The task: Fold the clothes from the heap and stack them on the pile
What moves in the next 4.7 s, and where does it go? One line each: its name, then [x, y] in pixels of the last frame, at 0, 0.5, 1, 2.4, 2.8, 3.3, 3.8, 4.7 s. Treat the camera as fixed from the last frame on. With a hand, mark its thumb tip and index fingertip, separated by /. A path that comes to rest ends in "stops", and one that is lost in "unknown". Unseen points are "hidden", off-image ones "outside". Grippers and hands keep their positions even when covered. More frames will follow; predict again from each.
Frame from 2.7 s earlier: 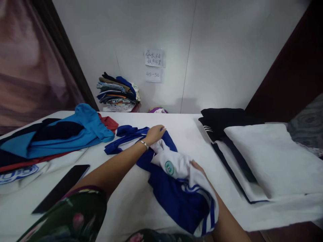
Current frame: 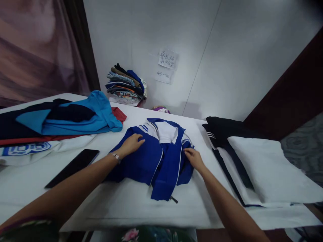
blue and white zip-up jacket: [155, 155] [155, 156] [160, 153] [156, 157] [157, 158] [152, 155] [148, 156] [156, 159]
left hand: [144, 140]/[143, 138] [160, 172]/[159, 164] [165, 174]/[164, 175] [172, 183]/[166, 176] [170, 175]/[165, 179] [153, 153]/[150, 156] [149, 156]/[150, 154] [152, 156]/[150, 158]
right hand: [184, 152]/[182, 151] [182, 169]/[182, 160] [221, 157]/[215, 149] [164, 127]/[165, 125] [168, 146]/[167, 144] [152, 162]/[149, 156] [161, 180]/[159, 170] unknown

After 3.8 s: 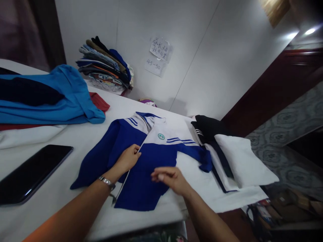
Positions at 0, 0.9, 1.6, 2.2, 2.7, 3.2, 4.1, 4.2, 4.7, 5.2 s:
blue and white zip-up jacket: [139, 153] [149, 156] [149, 155] [144, 152] [149, 154] [146, 155] [153, 155] [153, 155] [154, 155] [152, 162]
left hand: [141, 153]/[141, 151] [145, 153]/[141, 155] [146, 159]/[144, 159] [151, 163]/[146, 165] [152, 165]/[145, 167] [128, 148]/[127, 150] [119, 153]/[123, 147] [119, 148]/[124, 142] [113, 138]/[118, 131] [88, 190]/[112, 171]

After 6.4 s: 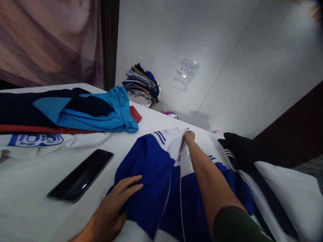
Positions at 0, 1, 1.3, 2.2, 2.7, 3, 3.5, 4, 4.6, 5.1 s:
blue and white zip-up jacket: [174, 176] [177, 179] [177, 180] [179, 179] [180, 180] [178, 178] [177, 182] [177, 181] [174, 177] [175, 178]
left hand: [122, 211]/[144, 186] [144, 196]/[145, 194] [140, 190]/[144, 183] [145, 214]/[147, 198] [188, 236]/[182, 228] [192, 230]/[182, 223] [192, 228]/[185, 214] [186, 225]/[188, 226] [182, 210]/[182, 205] [179, 201]/[181, 194]
right hand: [182, 131]/[184, 131] [174, 163]/[177, 154] [170, 174]/[175, 161] [176, 190]/[179, 168] [184, 193]/[181, 186] [187, 168]/[184, 165] [186, 139]/[188, 133] [189, 131]/[189, 134] [186, 132]/[187, 132] [182, 157]/[181, 150]

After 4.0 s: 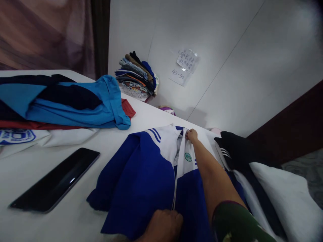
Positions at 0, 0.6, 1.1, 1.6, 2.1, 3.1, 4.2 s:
blue and white zip-up jacket: [171, 182] [168, 177] [168, 179] [170, 178] [170, 179] [168, 175] [168, 176]
left hand: [177, 230]/[180, 230] [174, 215]/[175, 208] [171, 206]/[174, 198] [176, 207]/[175, 196] [175, 209]/[175, 190] [169, 197]/[164, 189] [179, 189]/[172, 181]
right hand: [186, 129]/[186, 132] [182, 130]/[184, 130] [177, 156]/[176, 149] [187, 196]/[185, 181] [176, 215]/[173, 195] [224, 181]/[221, 181] [212, 167]/[213, 161]

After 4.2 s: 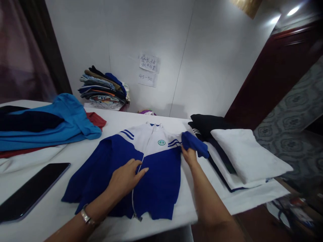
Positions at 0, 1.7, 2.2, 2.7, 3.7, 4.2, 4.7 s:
blue and white zip-up jacket: [140, 163] [141, 166] [140, 163] [135, 166] [135, 169] [130, 168] [132, 173]
left hand: [146, 168]/[143, 166] [158, 111]/[160, 108] [152, 101]/[155, 99] unknown
right hand: [180, 145]/[181, 140] [177, 160]/[184, 151] [155, 177]/[164, 156] [148, 176]/[146, 169] [163, 137]/[168, 132] unknown

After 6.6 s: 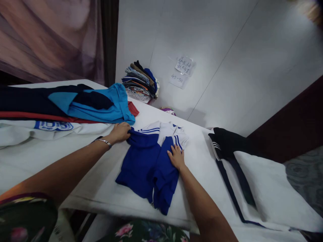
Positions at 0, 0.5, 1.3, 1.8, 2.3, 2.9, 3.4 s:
blue and white zip-up jacket: [154, 161] [154, 163] [153, 167] [155, 164] [161, 165] stops
left hand: [129, 134]/[131, 133] [135, 123]/[131, 124] [153, 131]/[154, 131] [137, 153]/[133, 143] [157, 157]/[157, 154] [160, 135]/[159, 139] [162, 137]/[162, 136]
right hand: [168, 150]/[171, 145] [168, 151]/[171, 146] [151, 147]/[153, 144] [181, 121]/[178, 119] [202, 117]/[203, 117] [177, 132]/[175, 133] [152, 163]/[149, 157]

